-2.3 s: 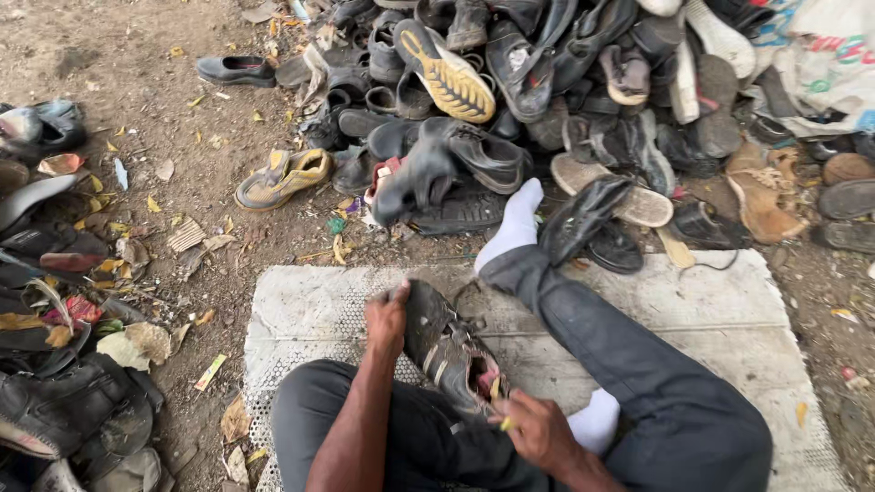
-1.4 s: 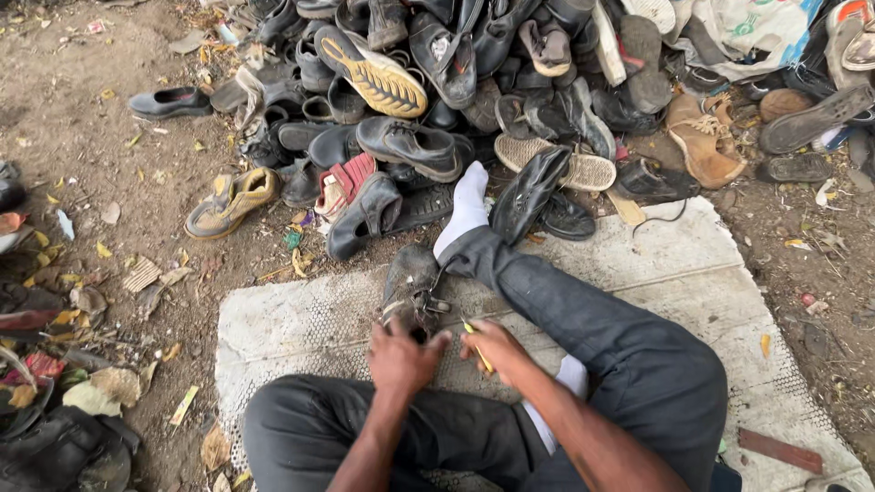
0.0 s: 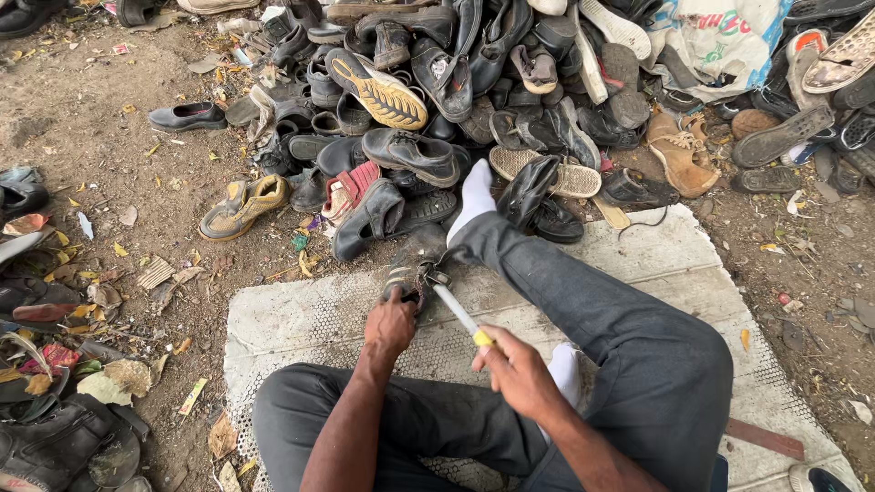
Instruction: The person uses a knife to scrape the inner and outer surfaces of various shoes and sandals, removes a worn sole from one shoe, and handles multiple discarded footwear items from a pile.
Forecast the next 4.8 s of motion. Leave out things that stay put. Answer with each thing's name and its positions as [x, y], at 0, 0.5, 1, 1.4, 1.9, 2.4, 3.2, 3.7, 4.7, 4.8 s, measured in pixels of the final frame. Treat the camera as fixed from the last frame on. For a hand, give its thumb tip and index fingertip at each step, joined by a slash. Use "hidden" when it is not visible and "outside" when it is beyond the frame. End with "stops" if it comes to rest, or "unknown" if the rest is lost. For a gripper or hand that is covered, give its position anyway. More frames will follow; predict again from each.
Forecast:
yellow-handled knife: [469, 324] [450, 318] [426, 306] [438, 322] [446, 338] [461, 361] [471, 370] [452, 350] [470, 353] [473, 343]
dark sneaker with pale stripes and red lining: [414, 271] [412, 272] [411, 272] [416, 274] [419, 280] [442, 285] [454, 288] [447, 286] [455, 287] [436, 283]
left hand: [402, 316]/[410, 312] [418, 314]/[417, 306] [413, 314]/[413, 313] [422, 316]/[413, 320] [431, 316]/[423, 320] [450, 310]/[452, 304] [433, 305]/[447, 298] [427, 304]/[438, 296] [467, 322]/[480, 312] [461, 318]/[460, 313]
right hand: [485, 351]/[477, 327] [461, 333]/[462, 320] [433, 317]/[430, 303] [450, 336]/[448, 332] [449, 342]/[453, 351] [463, 366]/[461, 362] [465, 384]/[457, 389] [452, 346]/[449, 352] [466, 353]/[458, 355] [468, 349]/[461, 344]

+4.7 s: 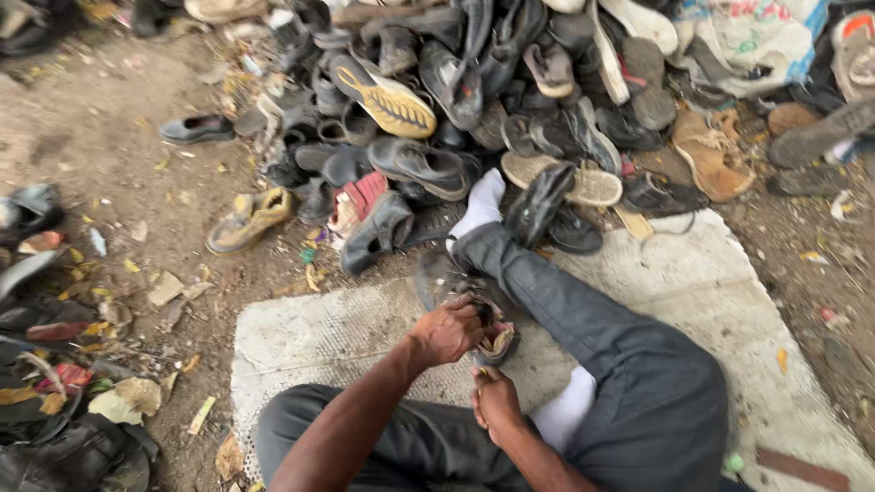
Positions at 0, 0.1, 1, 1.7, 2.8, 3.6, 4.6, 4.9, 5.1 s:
yellow-handled knife: [480, 369] [483, 359] [464, 322] [457, 336] [457, 335] [452, 325] [438, 369] [432, 394] [428, 384]
dark sneaker with pale stripes and red lining: [462, 303] [442, 300] [401, 329] [407, 322] [414, 315] [413, 321] [407, 319] stops
left hand: [475, 340]/[489, 329] [469, 337]/[468, 330] [461, 303]/[448, 307] [453, 286]/[437, 300] [441, 315]/[429, 286] [435, 305]/[426, 302] [418, 302]/[401, 299] [410, 293]/[397, 295] [411, 291]/[397, 292]
right hand: [476, 370]/[468, 372] [478, 365]/[471, 359] [463, 325]/[456, 329] [459, 342]/[458, 338] [460, 350]/[463, 345] [453, 329]/[454, 341] [436, 377]/[433, 378] [435, 406]/[433, 413] [427, 393]/[421, 397]

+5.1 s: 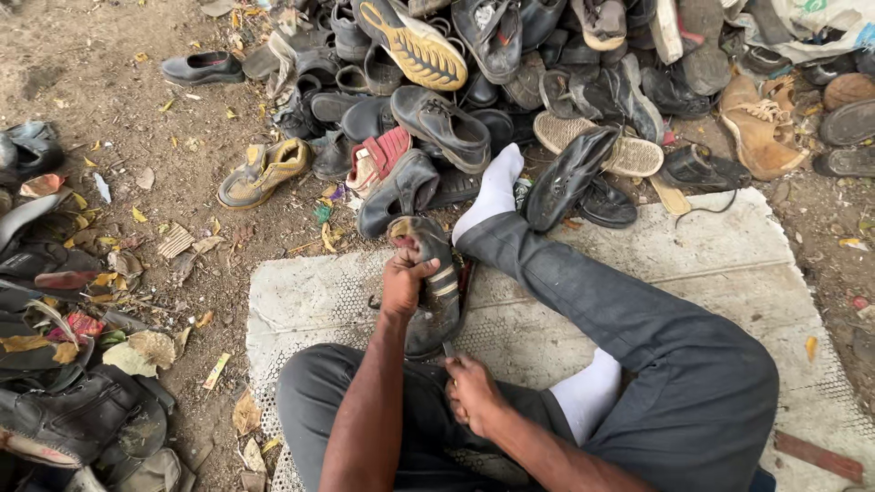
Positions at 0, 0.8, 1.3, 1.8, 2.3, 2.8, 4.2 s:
yellow-handled knife: [450, 355] [496, 339] [502, 359] [510, 366] [508, 368] [509, 363] [465, 332]
dark sneaker with pale stripes and red lining: [431, 287] [469, 260] [473, 255] [478, 253] [474, 254] [451, 262] [422, 281]
left hand: [437, 260]/[423, 261] [498, 296]/[440, 249] [504, 284]/[441, 240] [505, 273]/[440, 251] [488, 277]/[441, 258] [472, 287]/[468, 281] [410, 299]/[420, 293]
right hand: [449, 364]/[442, 367] [496, 345]/[494, 342] [506, 369]/[507, 365] [502, 374]/[510, 379] [501, 371]/[504, 377] [504, 342]/[497, 347] [467, 363]/[474, 337]

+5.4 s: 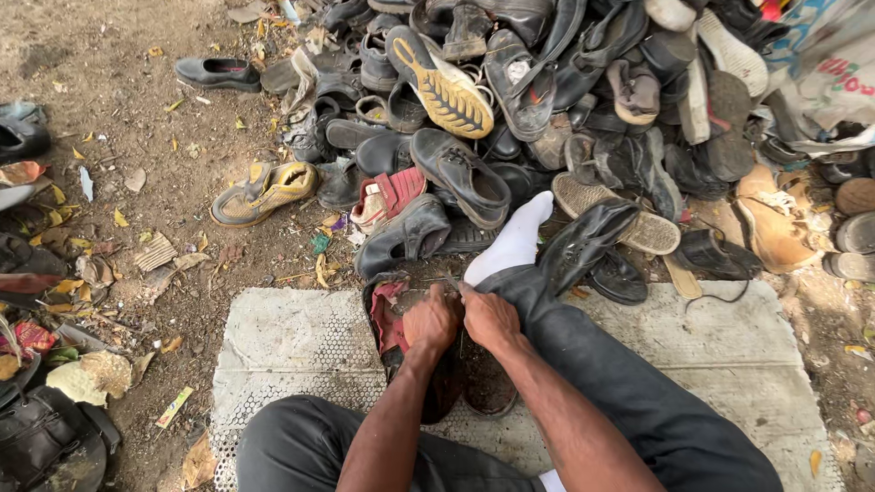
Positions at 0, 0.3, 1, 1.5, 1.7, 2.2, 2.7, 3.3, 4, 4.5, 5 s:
yellow-handled knife: [462, 288] [455, 279] [468, 314] [475, 335] [469, 340] [474, 386] [486, 409] [561, 382] [536, 425] [449, 433] [495, 403]
dark sneaker with pale stripes and red lining: [407, 335] [410, 338] [406, 344] [405, 346] [406, 348] [407, 363] [408, 370] [245, 313] hidden hidden hidden
worn brown shoe sole: [487, 366] [487, 366] [487, 366] [487, 366] [487, 366] [487, 366] [487, 366] [487, 366] [493, 364] [173, 362] outside
left hand: [452, 295]/[440, 297] [454, 296]/[440, 301] [451, 296]/[436, 304] [445, 297]/[433, 304] [444, 301]/[432, 305] [416, 303]/[411, 315] [415, 319]/[407, 324] [162, 275]/[174, 288] [355, 386]/[382, 399] [139, 418]/[193, 357] outside
right hand: [467, 300]/[462, 284] [469, 297]/[461, 276] [479, 331]/[469, 314] [487, 350]/[475, 330] [481, 360]/[472, 347] [488, 396]/[487, 388] [500, 426]/[489, 407] [540, 404]/[553, 401] [515, 408]/[519, 407] [425, 421]/[415, 416] [478, 411]/[470, 416]

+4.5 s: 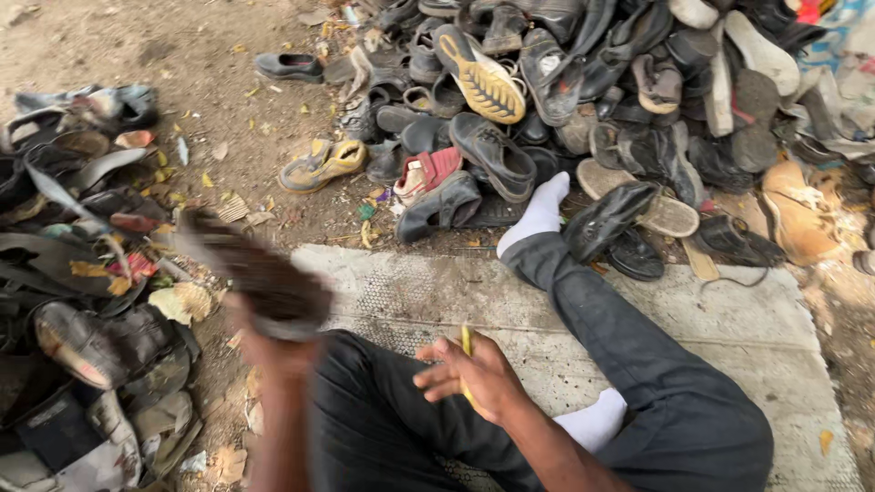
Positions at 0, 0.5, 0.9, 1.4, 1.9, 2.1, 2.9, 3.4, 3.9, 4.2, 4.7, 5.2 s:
yellow-handled knife: [468, 361] [512, 353] [545, 306] [567, 291] [641, 319] [671, 330] [559, 342] [554, 338] [552, 342] [551, 341] [529, 332] [516, 301]
worn brown shoe sole: [256, 271] outside [386, 269] [490, 369] hidden hidden hidden hidden hidden hidden hidden hidden
small black shoe: [492, 216] [492, 216] [492, 216] [492, 216] [492, 216] [495, 212] [454, 315] [449, 305] [465, 300] [479, 290] [497, 273] [483, 267]
left hand: [232, 301]/[269, 272] [61, 333]/outside [337, 280]/[390, 271] [449, 337]/[504, 384] [493, 263]/[491, 245] [503, 221]/[500, 204] [446, 294]/[445, 292] [443, 333]/[431, 321] [450, 318]/[446, 311] [465, 304]/[463, 303] [486, 285]/[484, 288] [481, 289]/[478, 287]
right hand: [448, 345]/[440, 346] [496, 355]/[488, 364] [527, 316]/[518, 309] [559, 303]/[554, 316] [783, 266]/[788, 267] [643, 331]/[643, 330] [547, 346]/[548, 338] [552, 356]/[557, 346] [549, 355]/[556, 342] [554, 350]/[551, 338] [535, 362]/[532, 342] [526, 326]/[527, 306]

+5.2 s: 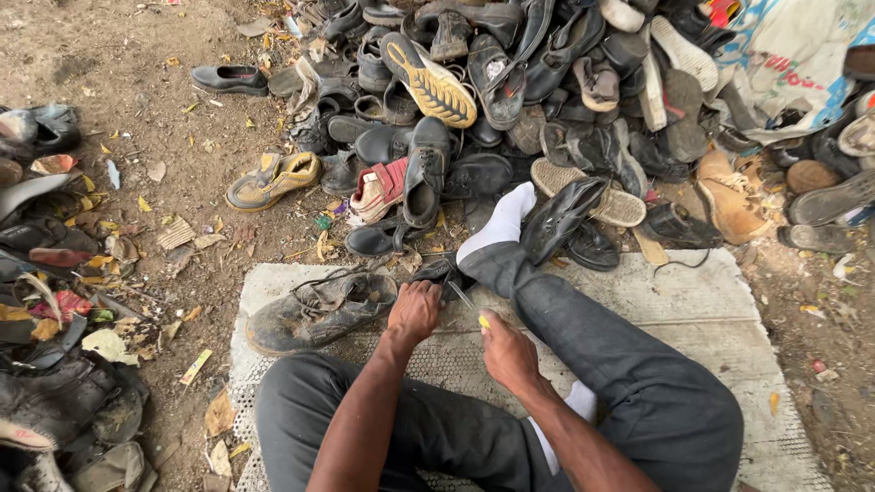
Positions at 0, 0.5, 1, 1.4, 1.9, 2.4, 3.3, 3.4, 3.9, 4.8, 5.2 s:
yellow-handled knife: [473, 309] [449, 298] [453, 314] [455, 330] [468, 341] [483, 354] [484, 345] [484, 340] [495, 347] [479, 328] [478, 346]
small black shoe: [437, 279] [434, 280] [435, 283] [437, 286] [459, 291] [484, 296] [491, 292] [490, 289] [499, 297] [431, 332] [431, 330]
left hand: [438, 301]/[435, 298] [436, 309]/[433, 306] [439, 311]/[433, 308] [441, 305]/[439, 305] [464, 305]/[461, 305] [488, 304]/[489, 304] [501, 297]/[502, 299] [498, 296]/[500, 299] [485, 324]/[484, 320] [473, 313]/[467, 313] [467, 306]/[461, 303]
right hand: [484, 333]/[484, 313] [468, 323]/[462, 298] [465, 336]/[462, 313] [458, 338]/[451, 324] [468, 356]/[458, 352] [476, 363]/[471, 360] [478, 345]/[471, 349] [479, 338]/[473, 343] [492, 356]/[490, 342] [480, 335]/[476, 322] [476, 354]/[472, 350]

